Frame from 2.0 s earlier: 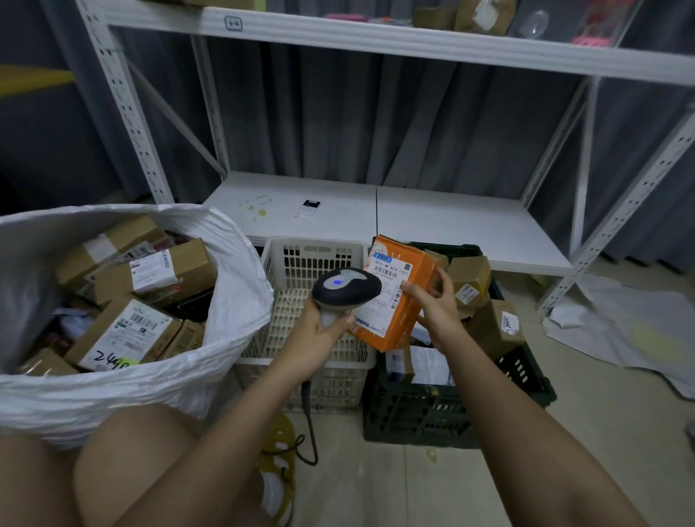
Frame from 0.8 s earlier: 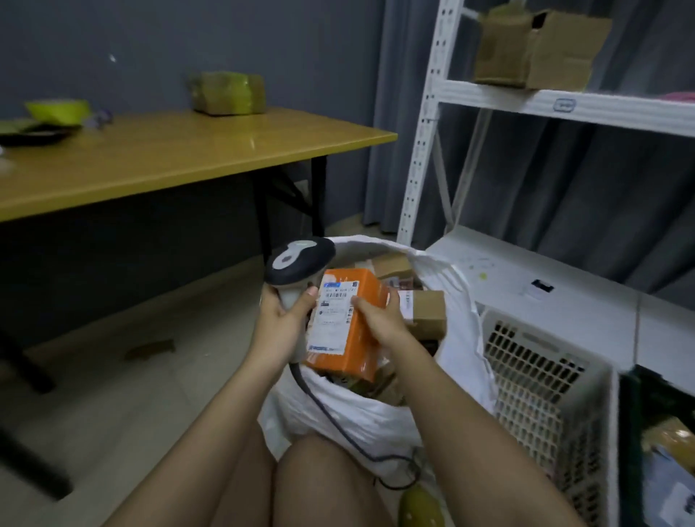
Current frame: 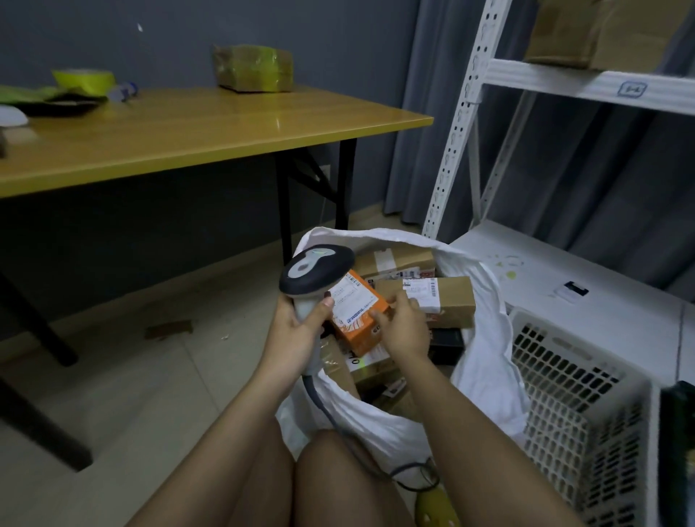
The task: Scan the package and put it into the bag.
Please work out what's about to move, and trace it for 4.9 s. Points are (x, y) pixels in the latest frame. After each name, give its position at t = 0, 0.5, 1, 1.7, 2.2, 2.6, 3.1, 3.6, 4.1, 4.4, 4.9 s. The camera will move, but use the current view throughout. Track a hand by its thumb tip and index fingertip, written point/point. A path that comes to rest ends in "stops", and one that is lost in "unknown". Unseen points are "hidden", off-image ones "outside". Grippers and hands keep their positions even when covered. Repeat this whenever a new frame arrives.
handheld barcode scanner: (315, 275) (392, 297) outside (656, 485) (625, 473) (653, 495) (677, 505) outside (607, 503) (606, 490) (636, 511)
orange box: (356, 310) (325, 305) stops
left hand: (330, 298)/(316, 278) (408, 324)/(392, 298) outside/(694, 445) (668, 512)/(655, 477) (638, 500)/(621, 473) outside/(642, 489) outside/(659, 493) outside/(634, 514) outside/(599, 495) outside/(591, 481) outside/(626, 500)
right hand: (373, 309)/(387, 302) (456, 364)/(455, 339) outside outside outside outside outside outside outside outside outside

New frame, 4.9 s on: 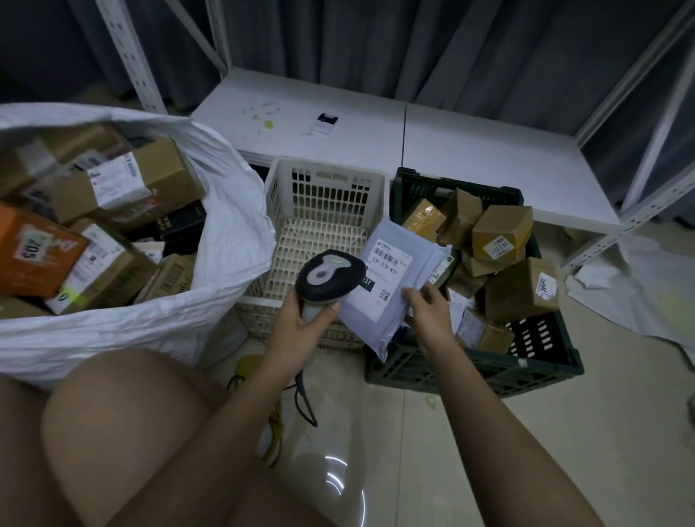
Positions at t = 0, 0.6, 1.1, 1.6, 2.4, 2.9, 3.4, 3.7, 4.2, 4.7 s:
handheld barcode scanner: (329, 280) (333, 285) (324, 283) (109, 176) (14, 161) (277, 219) (246, 215) (249, 233) (122, 56) (106, 64)
pale grey plastic mailer: (391, 283) (388, 281) (385, 275) (262, 167) (18, 237) stops
large white woven bag: (132, 241) (132, 241) (132, 241) (132, 241) (132, 241) (132, 241) (138, 248) (144, 252) (139, 246) (122, 240)
left hand: (337, 303)/(323, 277) (345, 307)/(324, 277) (333, 305)/(317, 277) (145, 206)/(113, 180) (43, 191)/(29, 174) (171, 214)/(186, 189) outside outside outside outside
right hand: (405, 290)/(406, 282) (403, 289)/(405, 279) (400, 282)/(401, 272) (303, 181)/(314, 166) (149, 205)/(129, 194) (249, 246)/(255, 239) (228, 238)/(250, 222) (223, 247)/(252, 236) (68, 98)/(112, 80) (60, 102)/(114, 102)

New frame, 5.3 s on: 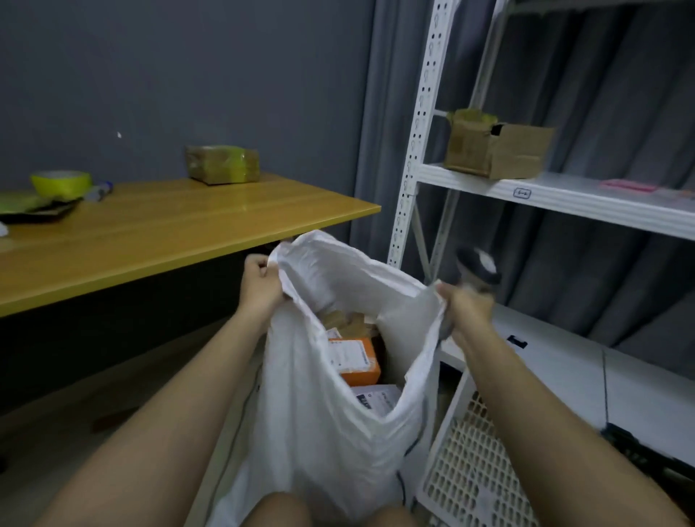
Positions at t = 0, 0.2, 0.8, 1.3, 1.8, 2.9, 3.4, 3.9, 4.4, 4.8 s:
handheld barcode scanner: (478, 271) (482, 278) (575, 363) outside outside (649, 508) (668, 521) outside outside outside
large white woven bag: (347, 375) (350, 380) (386, 408) stops
left hand: (274, 263)/(274, 265) (279, 268)/(279, 271) (412, 343)/(394, 296) outside outside outside outside outside outside outside
right hand: (435, 288)/(456, 287) (448, 299)/(465, 295) (544, 369)/(542, 366) outside outside outside outside outside outside outside

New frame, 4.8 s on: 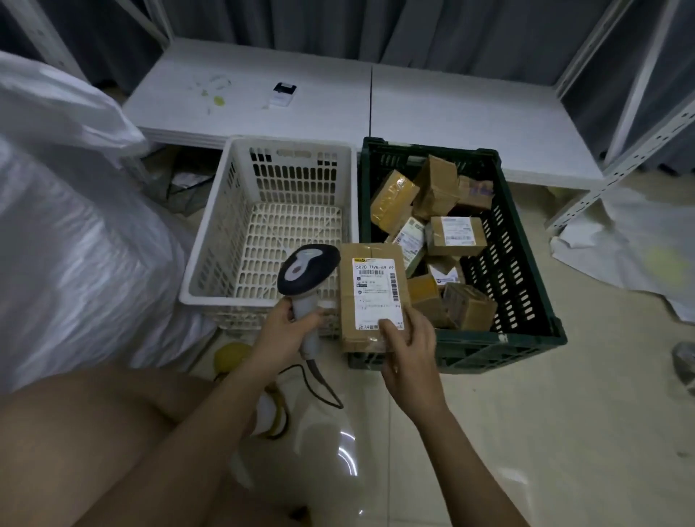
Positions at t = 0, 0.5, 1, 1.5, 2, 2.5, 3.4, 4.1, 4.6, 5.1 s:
handheld barcode scanner: (307, 274) (316, 286) (294, 272) (336, 259) (338, 260) (132, 108) outside (348, 197) (350, 210) (330, 240)
flat cardboard box with long label: (374, 296) (371, 294) (387, 260) (393, 247) (398, 242) (259, 106) outside stops
small cardboard box with white label: (456, 236) (456, 236) (456, 236) (456, 236) (456, 236) (456, 236) (456, 236) (454, 225) (441, 229) (381, 287)
left hand: (319, 312)/(316, 297) (324, 328)/(324, 312) (308, 307)/(301, 280) (339, 286)/(334, 257) (342, 288)/(334, 254) (169, 159)/(126, 105) outside (354, 217)/(347, 192) (357, 226)/(349, 211) (339, 260)/(331, 241)
right hand: (385, 360)/(383, 324) (380, 308)/(419, 269) (409, 259)/(415, 259) (397, 262)/(415, 250) (402, 261)/(420, 248) (277, 146)/(306, 129) (202, 123)/(198, 107) (422, 234)/(467, 229) (417, 246)/(461, 225) (378, 329)/(388, 261)

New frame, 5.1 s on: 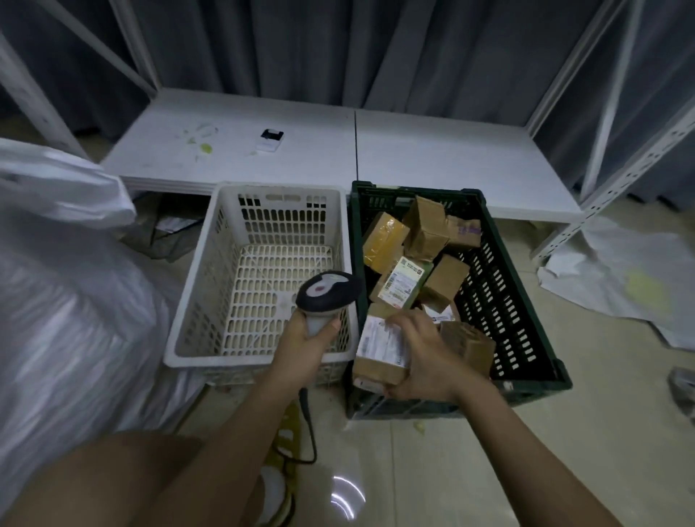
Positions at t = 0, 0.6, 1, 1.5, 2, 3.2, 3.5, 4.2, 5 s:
handheld barcode scanner: (327, 297) (305, 328) (287, 314) (273, 299) (323, 317) (310, 299) (118, 185) hidden (342, 222)
small cardboard box with white label: (383, 346) (354, 349) (364, 336) (367, 331) (390, 315) (374, 304) (235, 203) hidden hidden
left hand: (337, 318)/(328, 297) (317, 351)/(309, 331) (311, 332)/(309, 320) (286, 316)/(276, 302) (325, 346)/(320, 312) (318, 327)/(307, 293) (141, 230)/(117, 192) unknown
right hand: (382, 390)/(387, 315) (358, 358)/(403, 321) (360, 352)/(399, 321) (402, 332)/(406, 316) (410, 328)/(423, 316) (397, 315)/(410, 301) (281, 216)/(309, 196) outside (411, 270)/(417, 263)

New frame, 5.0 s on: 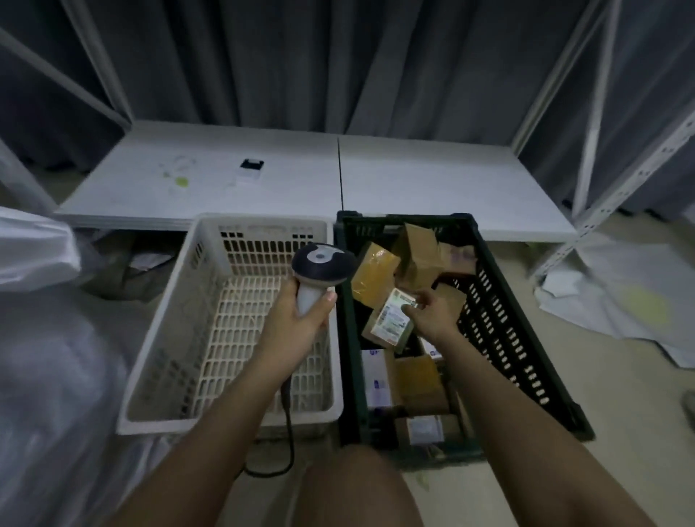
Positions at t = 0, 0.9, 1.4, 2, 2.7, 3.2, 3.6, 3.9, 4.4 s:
handheld barcode scanner: (323, 268) (287, 257) (281, 271) (298, 378) (323, 406) (318, 399) (338, 430) (337, 425) (201, 318)
cardboard box with yellow tape: (375, 274) (395, 288) (393, 429) (394, 461) (389, 420) (399, 393) (409, 373) (410, 370) (336, 295)
left hand: (332, 289)/(320, 272) (298, 276)/(291, 261) (305, 315)/(276, 266) (313, 412)/(292, 378) (336, 441)/(321, 407) (324, 440)/(314, 397) (337, 469)/(328, 416) (331, 466)/(329, 428) (223, 378)/(193, 313)
right hand: (403, 309)/(409, 300) (408, 306)/(437, 277) (395, 448)/(417, 376) (416, 511)/(433, 428) (392, 433)/(416, 396) (434, 382)/(431, 356) (447, 356)/(445, 338) (448, 354)/(444, 333) (384, 287)/(390, 268)

